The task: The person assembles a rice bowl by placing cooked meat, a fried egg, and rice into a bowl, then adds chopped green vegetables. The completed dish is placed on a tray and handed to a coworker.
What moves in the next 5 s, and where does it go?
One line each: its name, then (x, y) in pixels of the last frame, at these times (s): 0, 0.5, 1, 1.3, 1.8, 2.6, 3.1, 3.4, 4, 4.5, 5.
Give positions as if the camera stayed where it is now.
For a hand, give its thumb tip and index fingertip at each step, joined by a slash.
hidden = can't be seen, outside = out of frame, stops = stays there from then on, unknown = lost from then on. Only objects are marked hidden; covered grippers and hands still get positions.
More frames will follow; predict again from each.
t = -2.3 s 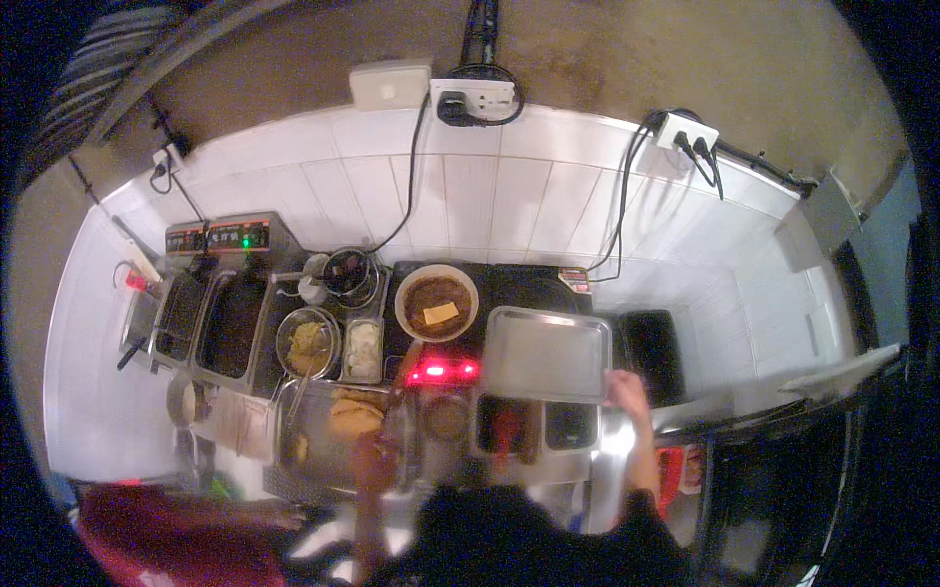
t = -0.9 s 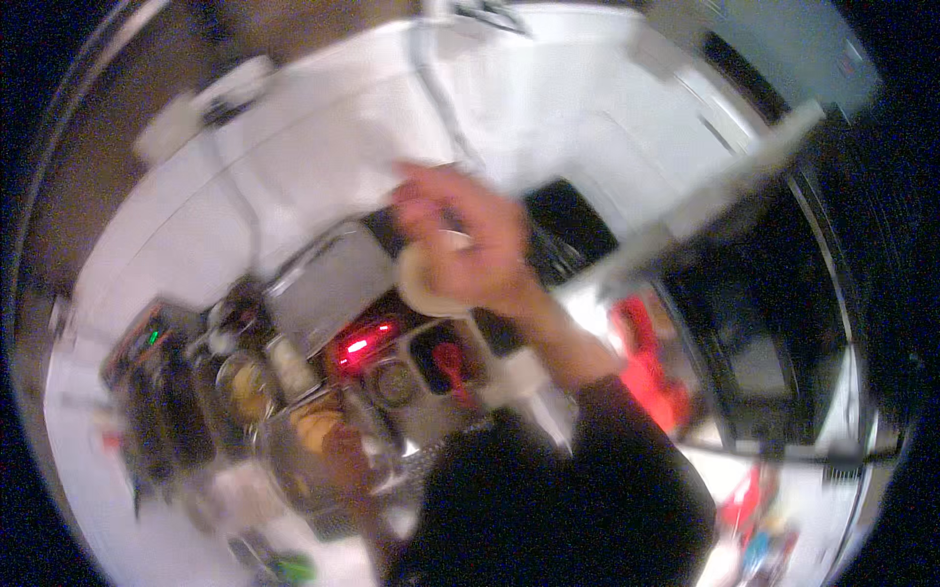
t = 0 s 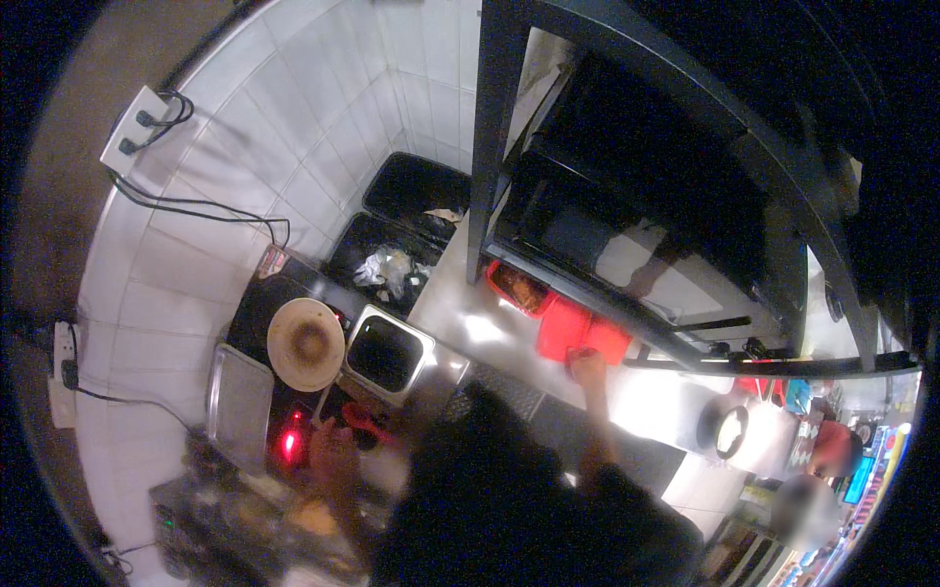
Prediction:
red food box with lid: (532, 298) (541, 299) (519, 295) (508, 297) (510, 301) (522, 301) (510, 300) (509, 302) (517, 292) stops
folded red cloth: (608, 342) (608, 342) (608, 342) (608, 342) (608, 342) (608, 342) (608, 342) (608, 342) (623, 342) (497, 393) (434, 396)
left hand: (350, 428)/(336, 418) (354, 439)/(339, 429) (352, 455)/(340, 443) (349, 459)/(337, 448) (346, 464)/(335, 454) (350, 454)/(340, 443) (354, 459)/(345, 453) (353, 460)/(344, 455) (357, 466)/(346, 457) (407, 417)/(396, 398) (454, 389)/(450, 382)
right hand: (579, 356)/(583, 358) (604, 330)/(609, 334) (553, 320)/(564, 309) (536, 317)/(540, 305) (552, 314)/(565, 293) (580, 322)/(590, 319) (532, 329)/(540, 313) (524, 329)/(531, 311) (603, 321)/(623, 320) (526, 381)/(511, 366) (444, 381)/(455, 376)

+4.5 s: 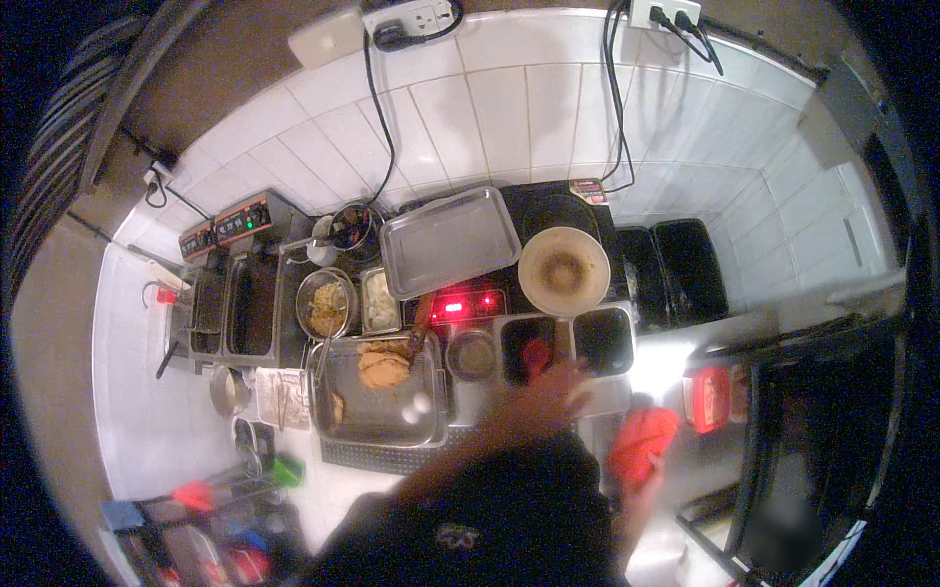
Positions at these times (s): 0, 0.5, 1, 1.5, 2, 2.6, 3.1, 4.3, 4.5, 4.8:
rectangular metal tray: (449, 241) (449, 241) (449, 241) (449, 241) (449, 241) (449, 241) (449, 241) (449, 241) (460, 233) (555, 237)
folded red cloth: (642, 443) (622, 405) (719, 430) (659, 417) (690, 446) (659, 399) stops
left hand: (585, 399)/(591, 379) (625, 413)/(625, 405) (565, 437)/(578, 408) (530, 400)/(532, 374) (503, 389)/(503, 367) (502, 390)/(501, 368) (456, 379)/(449, 363) (521, 342)/(502, 313) (517, 331)/(500, 316) (473, 304)/(450, 297)
right hand: (654, 453)/(645, 434) (613, 400)/(616, 403) (692, 448)/(721, 429) (633, 418)/(665, 420) (674, 444)/(695, 439) (642, 396)/(649, 390) (635, 358)/(638, 347) (536, 256)/(540, 261) (546, 257)/(549, 263) (628, 281)/(622, 291)

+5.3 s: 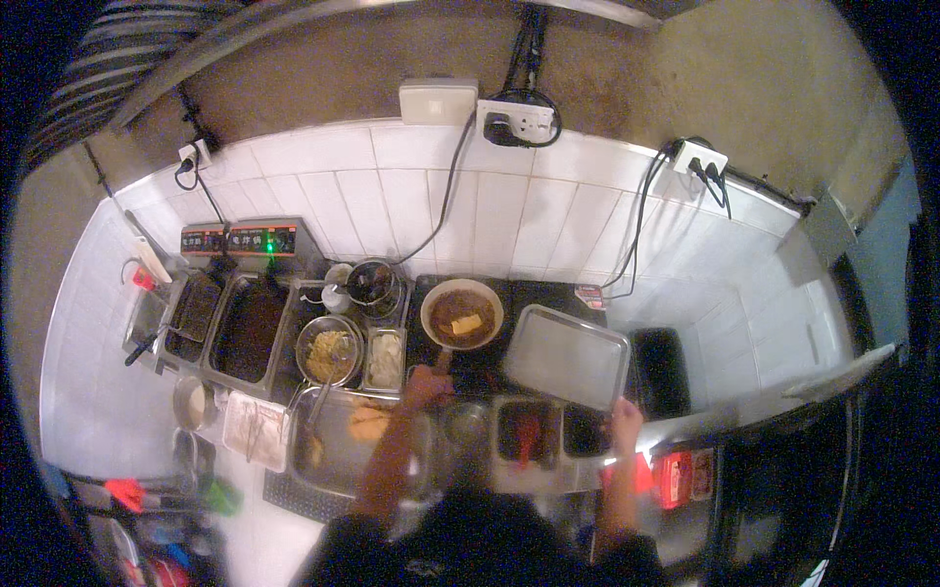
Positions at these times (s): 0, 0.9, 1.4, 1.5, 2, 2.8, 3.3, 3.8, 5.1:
cream frying pan with wooden handle: (463, 314) (300, 381) (291, 390) (321, 388) (508, 468) hidden hidden hidden hidden
wooden spoon: hidden (379, 277) (389, 257) (393, 252) (470, 433) outside outside outside outside
left hand: (449, 374)/(440, 377) (405, 455)/(405, 452) (402, 466)/(402, 452) (402, 467)/(401, 451) (414, 451)/(415, 443) outside outside outside outside
right hand: (620, 398)/(614, 402) (393, 278)/(394, 262) (406, 243)/(401, 240) (417, 245)/(411, 240) (515, 476)/(511, 447) outside outside outside outside

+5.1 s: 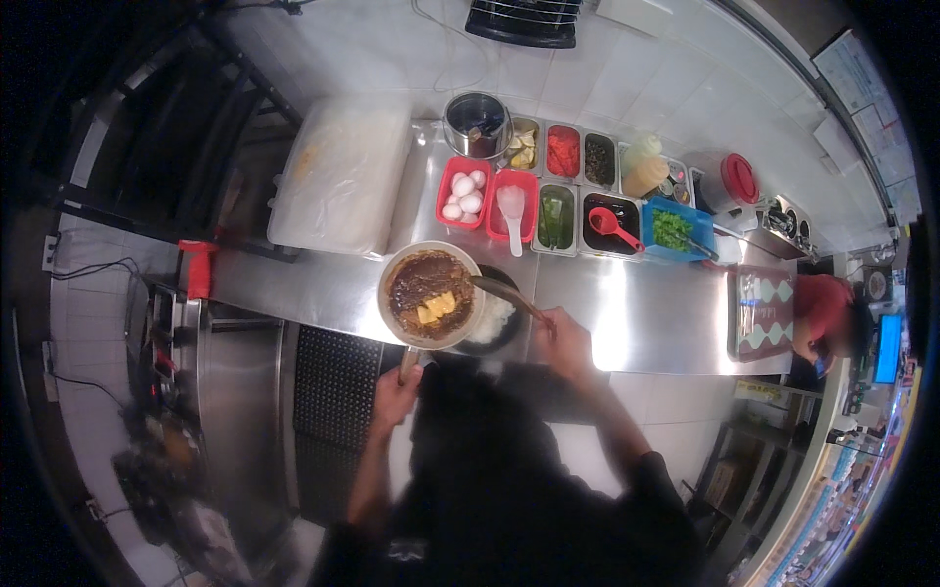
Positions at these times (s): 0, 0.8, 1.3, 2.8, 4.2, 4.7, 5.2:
cream frying pan with wooden handle: (430, 295) (470, 296) stops
wooden spoon: (510, 296) (468, 299) (474, 306) (480, 300) (494, 308) (498, 315) (496, 316)
left hand: (418, 369)/(415, 385) (443, 364)/(433, 374) (441, 362)/(432, 367) (436, 358)/(422, 366) (424, 358)/(405, 362) (419, 357)/(400, 359) (417, 354)/(399, 355)
right hand: (540, 326)/(543, 318) (510, 299)/(511, 288) (517, 304)/(517, 292) (526, 301)/(528, 290) (536, 309)/(538, 298) stops

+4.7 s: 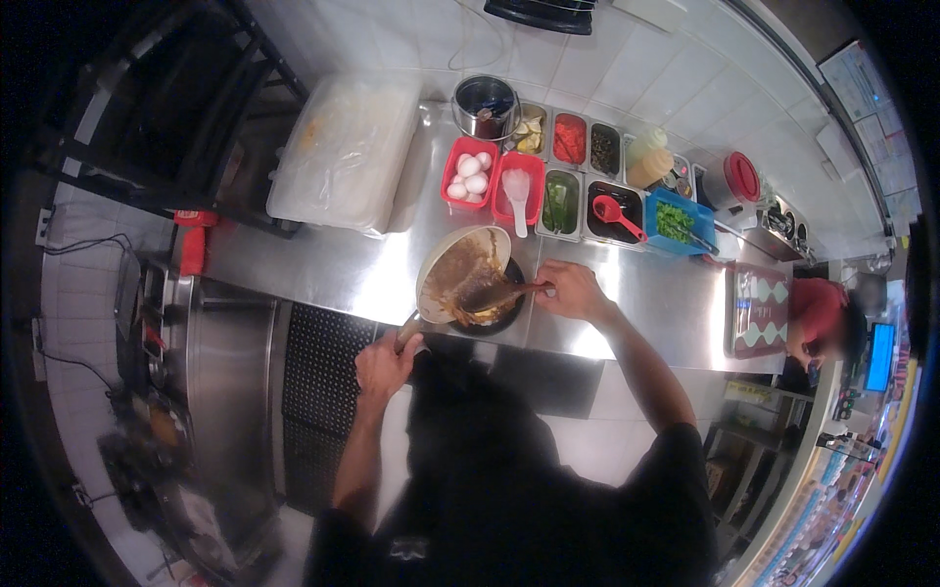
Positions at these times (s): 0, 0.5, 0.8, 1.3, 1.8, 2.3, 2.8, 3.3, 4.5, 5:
cream frying pan with wooden handle: (464, 273) (468, 273) (464, 269) (468, 270) (456, 263) (416, 256) (415, 264) (417, 271) (113, 358) (111, 363)
wooden spoon: (501, 296) (498, 298) (502, 296) (501, 282) (508, 289) (510, 289) (517, 289) (526, 275) (149, 345) (90, 232)
left hand: (419, 337)/(398, 338) (417, 333)/(397, 334) (413, 331)/(394, 335) (413, 329)/(394, 334) (410, 327)/(390, 336) (398, 333)/(389, 344) (405, 341)/(403, 361) (409, 348)/(409, 370) (155, 383)/(173, 390) (140, 380)/(155, 383)
right hand: (542, 296)/(544, 285) (537, 297)/(538, 286) (538, 300)/(539, 289) (543, 287)/(543, 276) (548, 292)/(549, 283) (554, 292)/(556, 286) (555, 297)/(563, 291) (561, 301)/(560, 295) (157, 354)/(164, 354) (100, 244)/(104, 234)

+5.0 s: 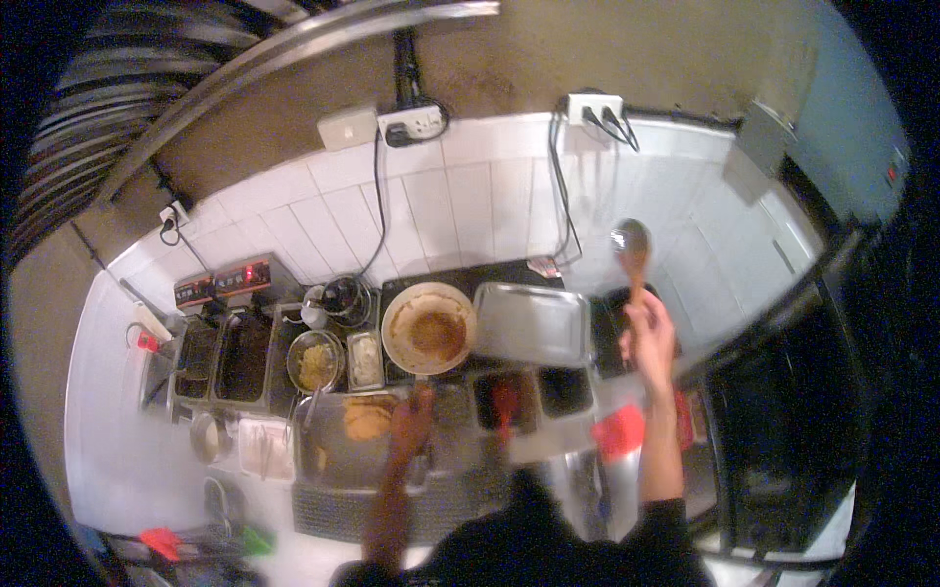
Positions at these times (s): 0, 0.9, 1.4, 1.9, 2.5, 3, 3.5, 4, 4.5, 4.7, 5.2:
cream frying pan with wooden handle: (430, 329) (419, 300) (419, 300) hidden hidden hidden hidden hidden hidden hidden hidden
left hand: (430, 392)/(428, 400) (415, 379)/(411, 382) (433, 517)/(451, 501) (564, 575)/(578, 555) outside outside (534, 571)/(543, 577) outside outside outside outside
right hand: (633, 308)/(635, 296) (331, 284)/(322, 271) (586, 545)/(597, 536) outside outside unknown

